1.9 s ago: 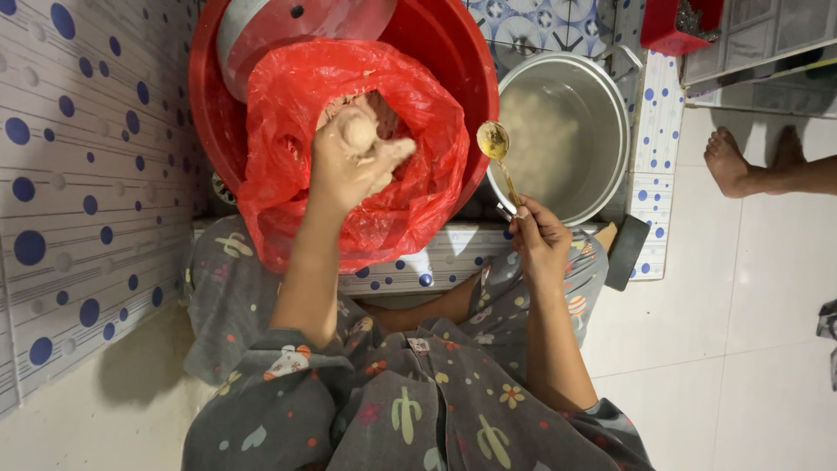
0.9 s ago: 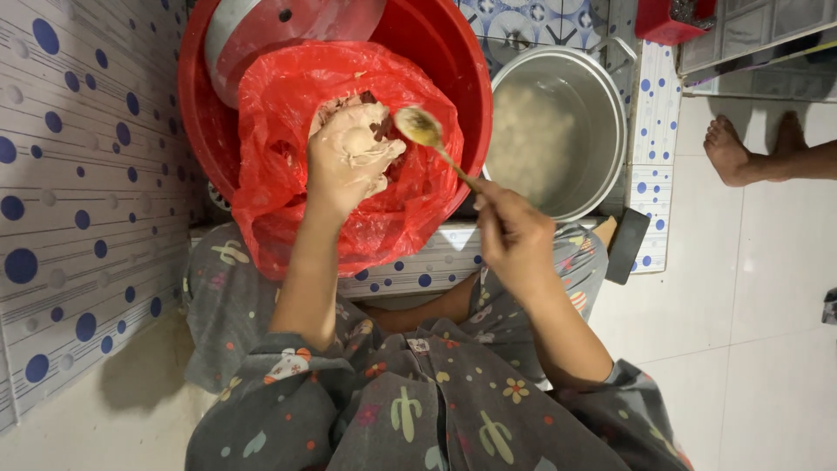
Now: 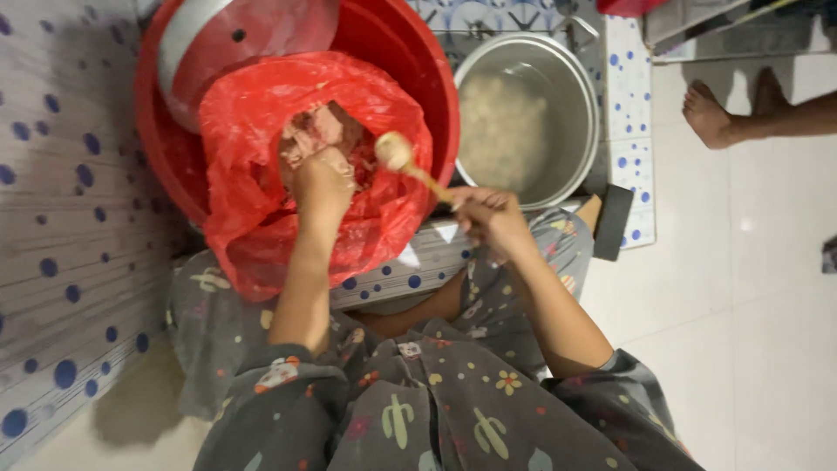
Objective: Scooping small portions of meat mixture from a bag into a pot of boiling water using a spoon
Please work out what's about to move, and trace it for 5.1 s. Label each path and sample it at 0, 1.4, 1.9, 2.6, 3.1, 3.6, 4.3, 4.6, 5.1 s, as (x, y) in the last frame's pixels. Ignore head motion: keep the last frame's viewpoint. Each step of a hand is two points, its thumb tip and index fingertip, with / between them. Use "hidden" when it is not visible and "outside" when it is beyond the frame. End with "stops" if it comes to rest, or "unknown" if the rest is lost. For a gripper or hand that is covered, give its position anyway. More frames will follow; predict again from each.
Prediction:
gold spoon: (417, 173) (390, 197) (431, 182) (428, 181) (429, 180) (427, 178) (388, 168) (359, 168) (459, 162)
lump of pink meat paste: (335, 165) (318, 155) (330, 173) (326, 176) (327, 185) (336, 188) (337, 183) (342, 185) (328, 167)
small pale meatball: hidden hidden hidden hidden (316, 164) (322, 170) (331, 167) (327, 164) (442, 136)
left hand: (345, 169)/(342, 167) (327, 142)/(317, 135) (347, 156)/(341, 161) (355, 155)/(346, 155) (362, 169)/(335, 175) (356, 169)/(343, 169) (373, 175)/(355, 164) (358, 170)/(349, 165) (337, 163)/(336, 164)
right hand: (459, 206)/(448, 198) (430, 218)/(416, 209) (463, 212)/(454, 205) (460, 212)/(450, 205) (460, 212)/(450, 204) (461, 211)/(451, 203) (441, 216)/(419, 199) (416, 215)/(397, 198) (487, 196)/(482, 185)

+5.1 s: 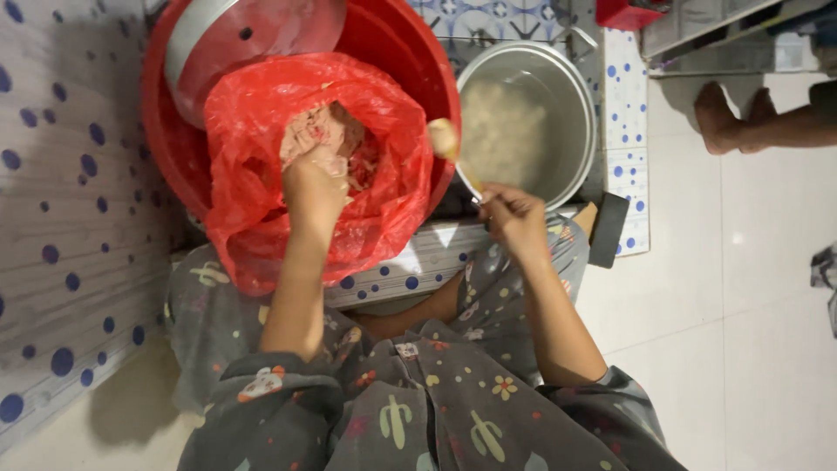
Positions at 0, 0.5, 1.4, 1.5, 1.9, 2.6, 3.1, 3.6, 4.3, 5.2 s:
gold spoon: (458, 164) (493, 148) (495, 148) (488, 164) (501, 151) (457, 142) (409, 152) (364, 167) (484, 155) (394, 203)
lump of pink meat paste: (328, 165) (335, 178) (319, 173) (324, 176) (316, 167) (322, 164) (327, 173) (341, 187) (327, 162) (352, 169)
small pale meatball: hidden hidden (297, 157) (300, 159) hidden hidden hidden (328, 166) (471, 135) hidden
left hand: (338, 161)/(337, 162) (347, 147)/(331, 161) (341, 152)/(317, 152) (346, 151)/(326, 167) (327, 146)/(320, 144) (352, 152)/(336, 140) (352, 163)/(334, 159) (366, 166)/(356, 164) (339, 160)/(335, 170) (395, 174)/(384, 178)
right hand: (485, 197)/(480, 186) (508, 182)/(504, 169) (516, 171)/(513, 164) (508, 176)/(502, 171) (521, 177)/(514, 168) (476, 184)/(471, 175) (447, 193)/(438, 184) (415, 211)/(402, 198) (503, 184)/(499, 176) (425, 219)/(416, 214)

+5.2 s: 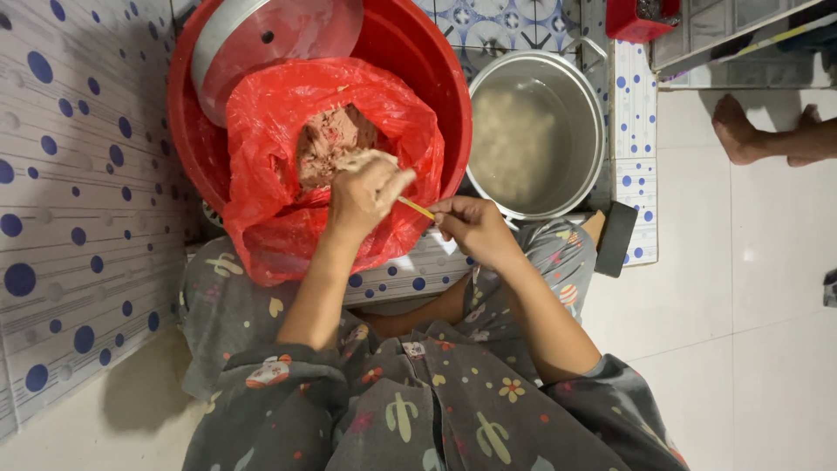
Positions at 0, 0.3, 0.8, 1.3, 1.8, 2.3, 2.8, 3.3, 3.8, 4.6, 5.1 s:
gold spoon: (405, 201) (448, 176) (462, 162) (459, 164) (456, 167) (425, 169) (381, 184) (495, 161) (443, 180) (388, 251) (450, 184)
lump of pink meat paste: (366, 167) (316, 160) (334, 164) (345, 175) (351, 182) (353, 181) (359, 189) (348, 167) (366, 175) (355, 204) (330, 173)
small pale meatball: hidden hidden hidden (335, 162) (334, 169) (346, 170) (355, 168) (481, 140) hidden hidden hidden
left hand: (407, 173)/(397, 177) (323, 140)/(306, 138) (348, 144)/(352, 157) (384, 162)/(364, 173) (365, 166)/(357, 174) (385, 173)/(369, 157) (376, 178)/(375, 174) (362, 166)/(355, 172) (384, 178)/(376, 169) (310, 172)/(340, 186) (324, 144)/(324, 143)
right hand: (435, 218)/(426, 213) (482, 206)/(473, 196) (493, 198)/(490, 189) (490, 201)/(486, 192) (487, 202)/(482, 194) (460, 215)/(452, 200) (416, 221)/(405, 209) (513, 192)/(509, 185) (471, 210)/(467, 201) (437, 283)/(421, 274) (480, 229)/(472, 216)

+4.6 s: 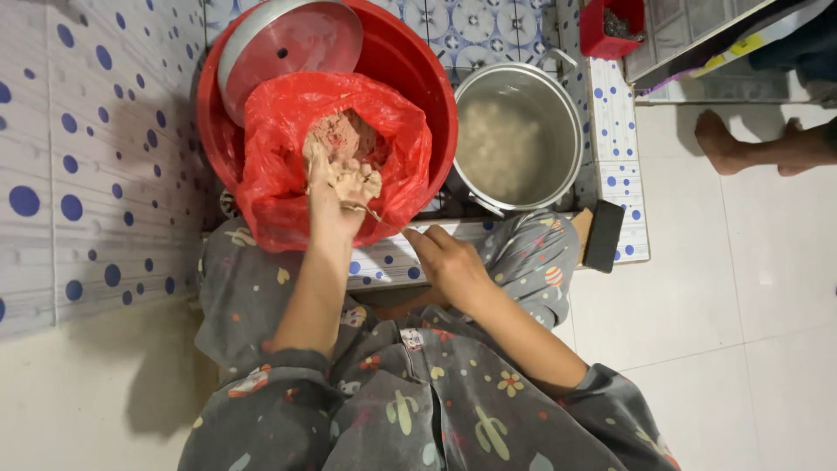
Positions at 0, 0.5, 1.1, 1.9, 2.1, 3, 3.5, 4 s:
gold spoon: (377, 216) (432, 160) (442, 156) (427, 149) (425, 144) (368, 149) (486, 154) (433, 160)
lump of pink meat paste: (349, 179) (327, 148) (327, 140) (341, 146) (341, 156) (349, 167) stops
small pale meatball: hidden hidden hidden (336, 141) (337, 145) (351, 154) (473, 139) hidden
left hand: (311, 148)/(337, 163) (323, 122)/(322, 122) (341, 124)/(340, 123) (368, 141)/(352, 129) (362, 146)/(360, 141) (365, 160)/(364, 159) (365, 160)/(357, 169) (368, 142)/(353, 152)
right hand: (421, 247)/(407, 238) (461, 200)/(453, 188) (465, 189)/(462, 179) (451, 180)/(447, 171) (450, 177)/(446, 168) (403, 182)/(391, 170) (503, 180)/(501, 174) (454, 192)/(448, 186)

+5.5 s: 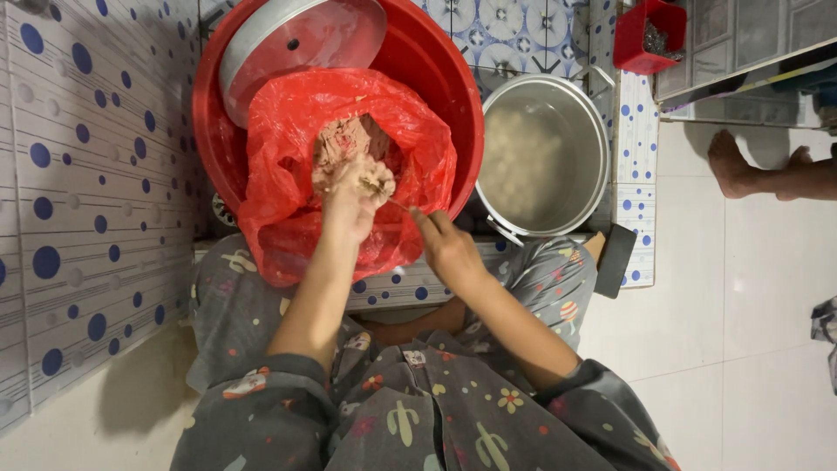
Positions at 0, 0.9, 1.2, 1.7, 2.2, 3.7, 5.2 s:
gold spoon: (390, 200) (446, 178) (446, 179) (445, 178) (444, 178) (525, 182) (543, 162)
lump of pink meat paste: (368, 181) (376, 187) (372, 181) (375, 184) (378, 195) (345, 175) hidden
small pale meatball: hidden (375, 173) (369, 176) (374, 180) (378, 184) (512, 166) hidden
left hand: (354, 156)/(366, 166) (408, 187)/(380, 191) (403, 183)/(392, 168) (382, 166)/(391, 194) (407, 188)/(388, 195) (358, 176)/(345, 174) (418, 144)/(424, 136)
right hand: (429, 230)/(415, 215) (473, 222)/(468, 205) (473, 221)/(468, 205) (474, 222)/(470, 207) (471, 221)/(466, 205) (542, 213)/(539, 202) (552, 196)/(553, 184)

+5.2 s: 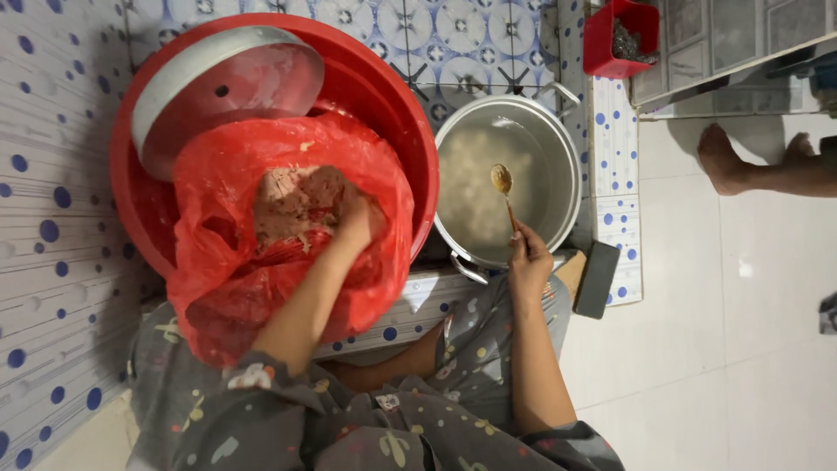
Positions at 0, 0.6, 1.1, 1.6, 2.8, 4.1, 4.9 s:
gold spoon: (506, 198) (508, 200) (506, 196) (503, 194) (394, 234) (383, 246) (373, 223)
lump of pink meat paste: hidden hidden hidden hidden (273, 204) (288, 233) (287, 231)
left hand: (374, 187)/(380, 177) (328, 184)/(332, 186) (341, 195)/(349, 187) (317, 168)/(331, 161) (278, 195)/(272, 183) (306, 205)/(287, 214) (305, 205)/(306, 215)
right hand: (519, 233)/(518, 221) (520, 233)/(519, 222) (518, 230)/(517, 221) (515, 226)/(514, 216) (428, 267)/(412, 252) (416, 286)/(409, 272) (407, 270)/(400, 254)

